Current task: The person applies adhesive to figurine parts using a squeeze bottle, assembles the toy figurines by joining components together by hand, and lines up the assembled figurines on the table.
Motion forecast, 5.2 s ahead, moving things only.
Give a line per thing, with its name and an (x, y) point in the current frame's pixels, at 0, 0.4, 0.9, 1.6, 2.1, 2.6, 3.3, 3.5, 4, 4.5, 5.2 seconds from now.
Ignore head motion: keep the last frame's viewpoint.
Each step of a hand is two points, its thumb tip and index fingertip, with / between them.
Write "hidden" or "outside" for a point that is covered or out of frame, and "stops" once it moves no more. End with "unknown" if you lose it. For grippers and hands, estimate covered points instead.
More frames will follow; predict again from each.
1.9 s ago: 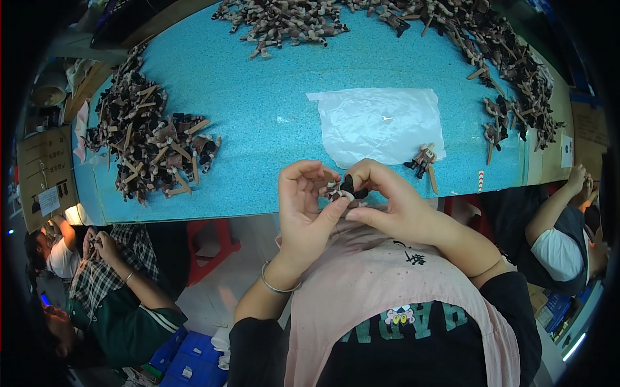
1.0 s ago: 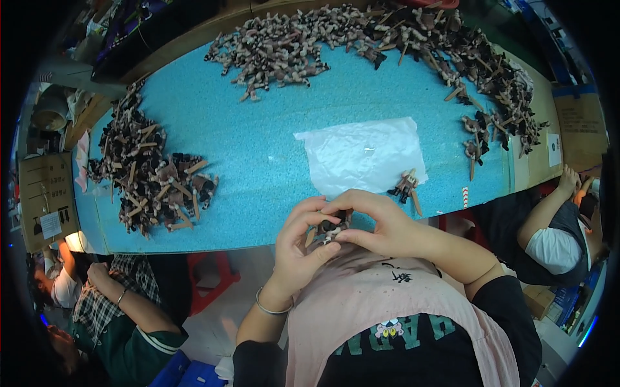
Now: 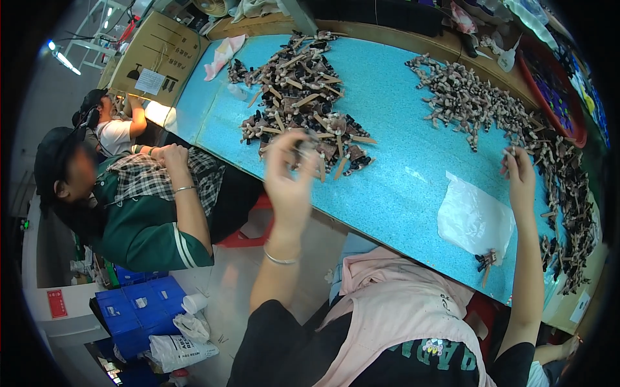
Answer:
brown and black figurine with sword: (486, 260) (486, 260) (473, 260) (453, 260) (454, 268) (455, 272) (455, 266) (450, 255) (450, 277) (451, 262) (442, 262)
small figurine arm piece: (508, 155) (513, 208) (483, 215) (493, 228) (449, 269) (447, 273) hidden hidden hidden hidden hidden
left hand: (316, 154)/(306, 139) (282, 115)/(269, 101) (467, 278)/(491, 265) (437, 268)/(460, 248) (442, 281)/(453, 252) (442, 283)/(452, 255) (437, 264)/(443, 255) (434, 257)/(440, 244) (442, 272)/(447, 264) (445, 271)/(449, 245) (441, 280)/(447, 258)
right hand: (507, 157)/(505, 150) (511, 210)/(512, 200) (487, 220)/(489, 213) (498, 229)/(486, 222) (453, 284)/(456, 269) (450, 282)/(452, 268) (454, 276)/(463, 257) (467, 267)/(464, 256) (454, 274)/(449, 284) (443, 278)/(454, 265) (444, 272)/(452, 251)

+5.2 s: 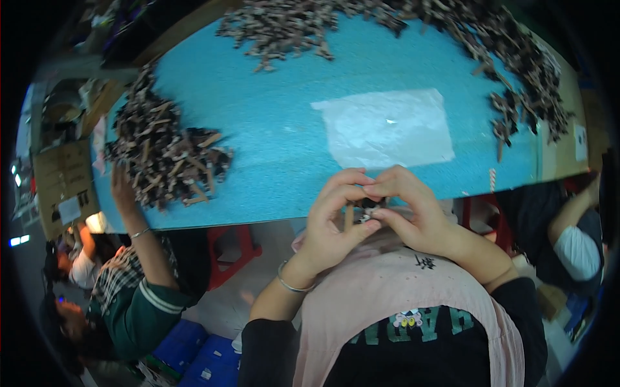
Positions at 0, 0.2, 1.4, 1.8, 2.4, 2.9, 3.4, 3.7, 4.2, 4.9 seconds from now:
brown and black figurine with sword: (364, 208) (327, 185) (125, 171) hidden hidden hidden hidden hidden hidden hidden
brown and black figurine with sword: hidden hidden hidden hidden hidden hidden hidden (476, 152) (479, 169) (431, 176)
left hand: (380, 225)/(374, 196) (339, 206)/(326, 182) (130, 156)/(125, 162) (152, 141)/(127, 146) (335, 177)/(320, 149) (324, 163)/(307, 137) (462, 146)/(484, 134) (472, 126)/(479, 126) (384, 197)/(391, 180) (378, 207)/(381, 170)
right hand: (380, 213)/(371, 189) (381, 200)/(378, 174) (375, 175)/(370, 178) (368, 169)/(363, 172) (389, 195)/(382, 189) (482, 100)/(496, 84) (477, 145)/(494, 131) (472, 161)/(485, 146) (483, 175)/(478, 157) (436, 193)/(435, 167)

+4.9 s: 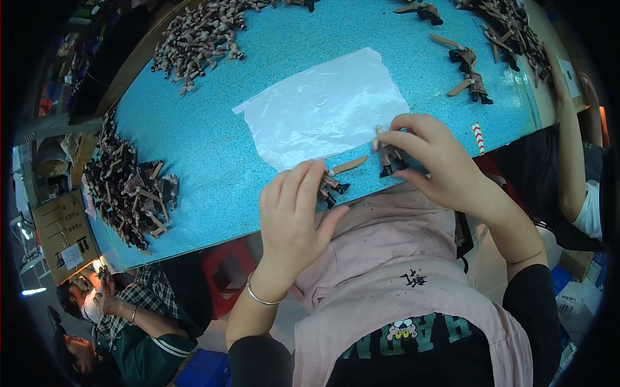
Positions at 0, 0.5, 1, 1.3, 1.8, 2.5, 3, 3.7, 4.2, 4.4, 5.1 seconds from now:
brown and black figurine with sword: (329, 187) (316, 186) (332, 187) (327, 190) (320, 186) stops
brown and black figurine with sword: (389, 153) (337, 182) (342, 178) (339, 176) (340, 176) (342, 169) stops
brown and black figurine with sword: (476, 86) (476, 86) (478, 94) (476, 106) (379, 167) (385, 157) stops
brown and black figurine with sword: (464, 58) (464, 58) (464, 58) (464, 58) (464, 58) (462, 60) (411, 143) (417, 151) (417, 151) (417, 151) hidden
brown and black figurine with sword: (427, 13) (427, 13) (427, 13) (427, 13) (427, 13) (427, 13) (427, 13) (420, 11) (446, 126) (437, 142) (448, 144)
left hand: (335, 207)/(319, 162) (312, 210)/(308, 163) (332, 205)/(322, 158) (333, 196)/(325, 155) (337, 194)/(329, 157) (342, 198)/(326, 157) (362, 186)/(365, 145) (382, 189)/(375, 140) (401, 175)/(409, 132) (396, 177)/(408, 135) (421, 164)/(435, 125)
right hand: (404, 173)/(387, 139) (356, 197)/(333, 161) (469, 101)/(468, 73) (470, 117)/(461, 79) (389, 188)/(380, 155) (449, 67)/(452, 40) (417, 167)/(423, 139) (417, 20)/(419, 3) (449, 148)/(441, 122) (437, 163)/(432, 143) (493, 70)/(502, 61)

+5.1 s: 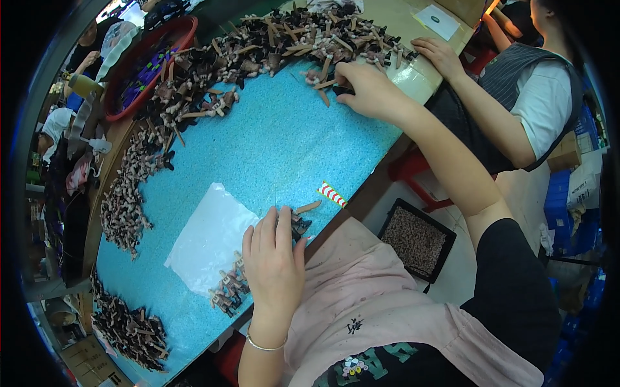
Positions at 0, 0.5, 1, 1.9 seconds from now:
brown and black figurine with sword: (224, 301) (224, 301) (224, 301) (207, 298)
brown and black figurine with sword: (297, 224) (297, 224) (290, 230) (277, 238)
brown and black figurine with sword: (341, 84) (309, 191) (308, 203) hidden
left hand: (300, 241)/(285, 210) (302, 238)/(287, 205) (308, 237)/(289, 205) (276, 277)/(249, 248)
right hand: (341, 98)/(344, 82) (328, 202)/(317, 178) (340, 210)/(313, 179) (298, 256)/(257, 237)

